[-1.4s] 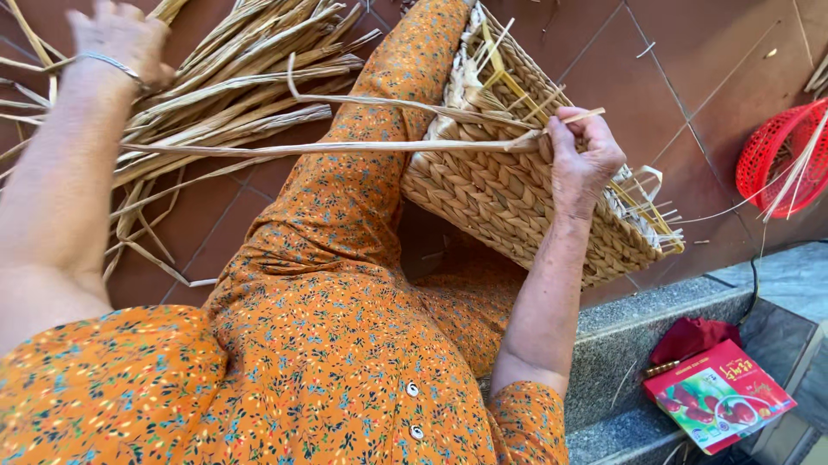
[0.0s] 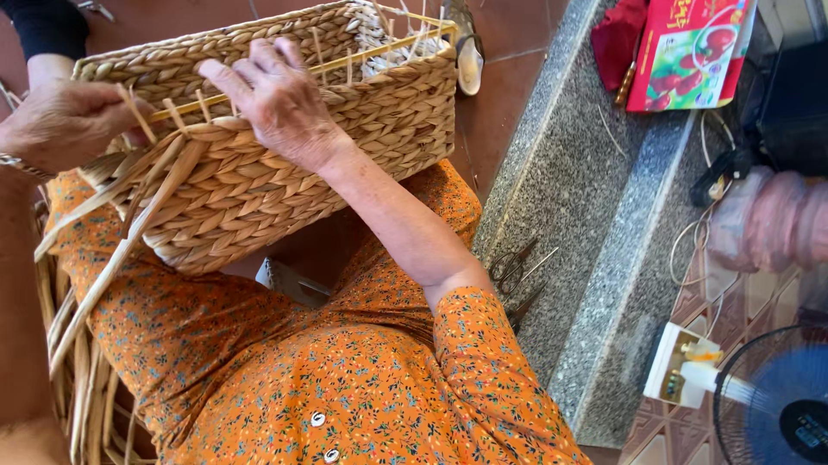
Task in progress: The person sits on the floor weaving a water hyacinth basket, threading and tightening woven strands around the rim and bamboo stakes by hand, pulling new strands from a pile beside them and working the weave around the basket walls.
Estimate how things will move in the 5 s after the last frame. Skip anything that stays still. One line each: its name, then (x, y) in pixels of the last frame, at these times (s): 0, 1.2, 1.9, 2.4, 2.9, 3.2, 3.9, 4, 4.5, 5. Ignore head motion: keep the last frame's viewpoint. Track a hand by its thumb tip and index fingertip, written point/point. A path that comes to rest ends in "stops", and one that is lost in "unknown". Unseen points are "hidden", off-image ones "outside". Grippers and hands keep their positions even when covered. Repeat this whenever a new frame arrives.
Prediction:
woven water hyacinth basket: (272, 139) (270, 137) (266, 129) (245, 117) (228, 105) (235, 101) (259, 112) (259, 106) stops
dried water hyacinth strand: hidden hidden hidden hidden hidden outside (53, 176) (60, 162) (63, 211) outside
long pale water hyacinth strand: (127, 245) (127, 245) (127, 245) (83, 258) (85, 244) (86, 238) (110, 207) (119, 202) (34, 317) (4, 328)
left hand: (154, 104)/(160, 112) (146, 142)/(152, 143) (29, 73)/(24, 63) outside (10, 253)/(9, 243) outside (56, 172)/(47, 157) (52, 171)/(47, 160) (144, 169)/(121, 144) (99, 149)/(76, 144)
right hand: (229, 83)/(204, 59) (393, 62)/(397, 61) (389, 27)/(396, 9) (213, 99)/(186, 68) (232, 82)/(213, 61) (235, 80)/(217, 58) (218, 110)/(209, 74) (218, 117)/(216, 90) (218, 173)/(175, 147) (217, 107)/(203, 85)

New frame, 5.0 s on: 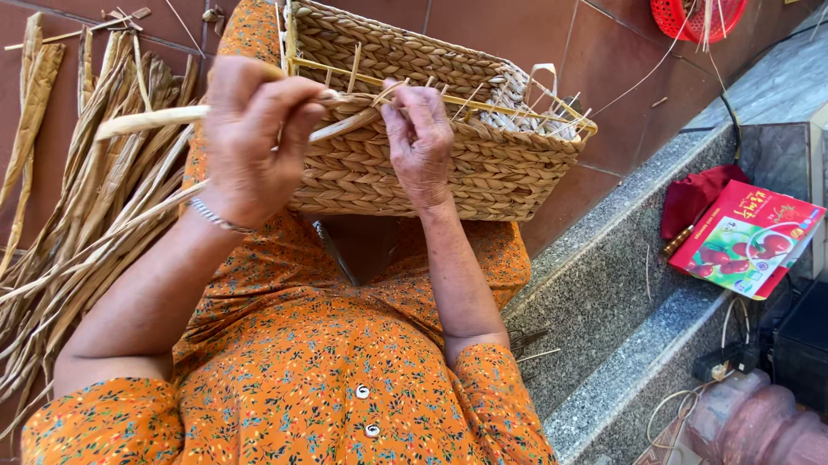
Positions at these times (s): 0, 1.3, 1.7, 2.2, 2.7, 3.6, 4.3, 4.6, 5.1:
dried water hyacinth strand: (207, 114) (196, 128) (166, 140) (193, 127) (206, 207) (177, 104) (120, 81) (97, 88) (102, 119)
long pale water hyacinth strand: (175, 200) (169, 215) (122, 97) (295, 34) (224, 56) (287, 123) (232, 125) (201, 126) (168, 173)
left hand: (314, 102)/(306, 91) (291, 164)/(295, 145) (266, 78)/(280, 62) (344, 82)/(335, 68) (335, 142)/(347, 130) (284, 119)/(275, 99) (301, 117)/(310, 92) (331, 93)/(315, 86) (329, 121)/(332, 109)
right hand: (386, 108)/(390, 88) (367, 72)/(360, 69) (362, 104)/(359, 88) (361, 101)/(358, 88) (342, 97)/(339, 90) (343, 77)/(350, 67) (341, 99)/(338, 80) (354, 99)/(349, 76) (337, 86)/(341, 81)

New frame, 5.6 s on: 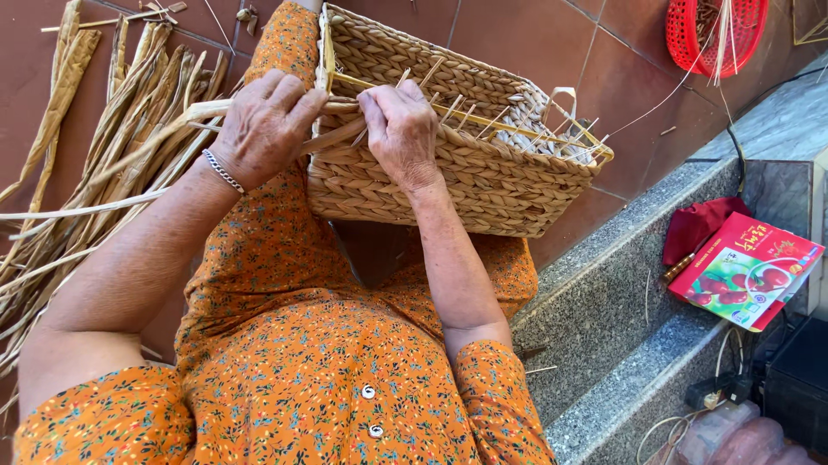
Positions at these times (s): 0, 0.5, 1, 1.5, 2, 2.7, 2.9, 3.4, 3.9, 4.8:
dried water hyacinth strand: (162, 136) (166, 132) (178, 123) (219, 112) (166, 123) (94, 164) (99, 156) (109, 182) (224, 144) (224, 144)
long pale water hyacinth strand: (129, 201) (133, 197) (165, 186) (215, 106) (383, 42) (383, 30) (386, 51) (392, 98) (315, 62) (268, 59)
left hand: (310, 117)/(321, 95) (311, 107)/(289, 85) (289, 161)/(282, 138) (202, 92)/(196, 94) (326, 137)/(346, 110) (319, 88)/(330, 85) (340, 88)/(355, 91) (333, 91)/(336, 89) (288, 32)/(274, 31) (176, 48)/(181, 50)
right hand: (360, 96)/(365, 98) (362, 89)/(372, 84) (364, 106)/(343, 87) (347, 135)/(343, 123) (362, 153)/(354, 145) (353, 154)/(352, 147) (358, 151)/(353, 143) (345, 143)/(363, 134) (344, 110)/(359, 104) (420, 136)/(422, 125)

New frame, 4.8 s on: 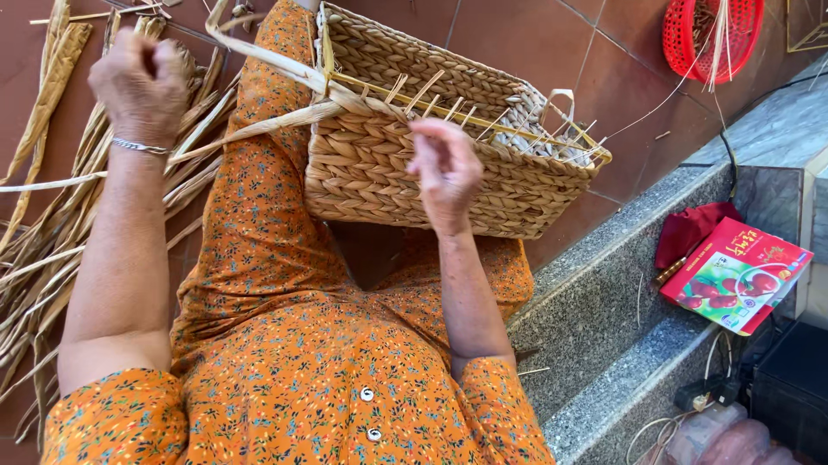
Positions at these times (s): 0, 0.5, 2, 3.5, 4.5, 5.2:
woven water hyacinth basket: (442, 132) (442, 126) (446, 126) (422, 176) (420, 170) (443, 191)
dried water hyacinth strand: (213, 145) (213, 145) (135, 52) hidden hidden hidden
long pale water hyacinth strand: (265, 56) (189, 84) (292, 61) hidden hidden hidden
left hand: (170, 43)/(176, 44) (318, 92)/(299, 82) (282, 63)/(270, 25) (297, 240)/(292, 203) (527, 207)/(550, 171) (476, 214)/(488, 199)
right hand: (419, 138)/(420, 127) (325, 77)/(339, 64) (323, 71)/(339, 54) (547, 230)/(562, 228) (548, 222)/(560, 221) (531, 237)/(543, 233)

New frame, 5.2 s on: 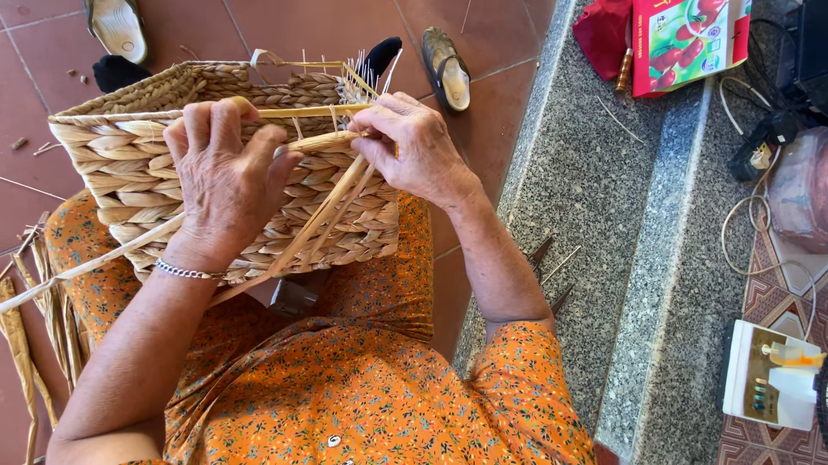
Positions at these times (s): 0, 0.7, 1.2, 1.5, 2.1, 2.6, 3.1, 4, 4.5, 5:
left hand: (295, 162)/(280, 142) (321, 238)/(347, 199) (284, 151)/(272, 106) (337, 123)/(332, 125) (332, 169)/(341, 143) (283, 165)/(288, 148) (216, 184)/(196, 148) (63, 127)/(64, 97) (314, 187)/(329, 146) (277, 92)/(294, 86)
right hand: (361, 139)/(362, 128) (359, 123)/(348, 115) (355, 140)/(353, 123) (360, 133)/(359, 112) (352, 134)/(349, 127) (350, 123)/(361, 125) (336, 117)/(349, 107) (334, 159)/(336, 147) (335, 164)/(348, 157) (313, 196)/(343, 183)

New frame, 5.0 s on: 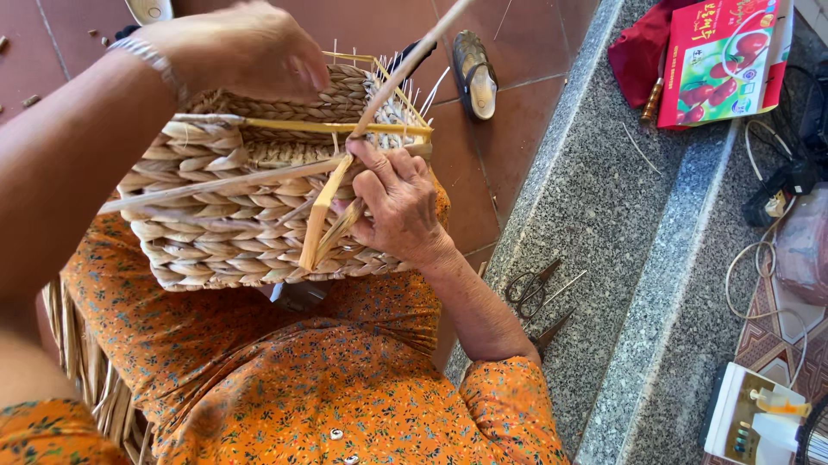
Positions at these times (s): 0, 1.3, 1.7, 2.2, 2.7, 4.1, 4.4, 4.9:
left hand: (310, 91)/(327, 86) (308, 126)/(304, 117) (284, 146)/(284, 139) (253, 173)/(244, 158) (269, 173)/(266, 160) (362, 369)/(368, 279) (368, 325)/(389, 301) (327, 190)/(304, 163)
right hand: (335, 202)/(368, 194) (362, 189)/(351, 167) (435, 168)/(445, 146) (424, 176)/(429, 157) (429, 177)/(437, 160) (393, 193)/(385, 189) (393, 191)/(387, 185) (420, 152)/(438, 153)

